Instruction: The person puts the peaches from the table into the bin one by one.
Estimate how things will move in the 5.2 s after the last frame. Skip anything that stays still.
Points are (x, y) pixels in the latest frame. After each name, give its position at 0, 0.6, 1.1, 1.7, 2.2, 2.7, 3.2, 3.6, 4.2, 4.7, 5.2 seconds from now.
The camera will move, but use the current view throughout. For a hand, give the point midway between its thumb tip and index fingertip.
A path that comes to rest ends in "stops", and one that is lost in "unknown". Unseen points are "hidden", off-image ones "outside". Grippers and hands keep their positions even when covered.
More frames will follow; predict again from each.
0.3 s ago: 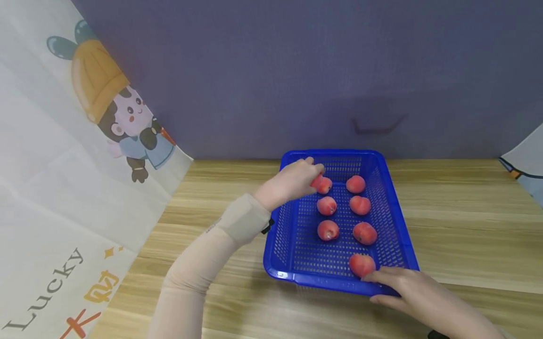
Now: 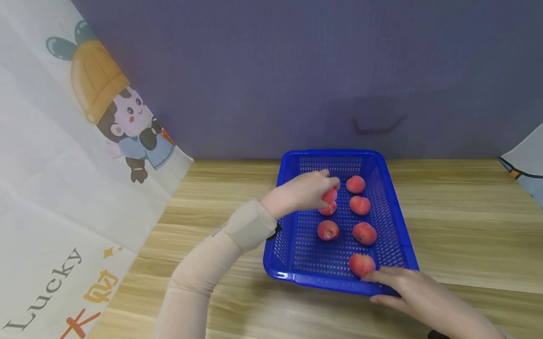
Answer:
red peach: (328, 195) (341, 226) (342, 243) (340, 254) (337, 259) (330, 261) (327, 262) stops
left hand: (335, 199) (345, 231) (350, 247) (347, 257) (345, 264) (344, 264) (342, 264) (341, 263) (339, 266) (347, 261) unknown

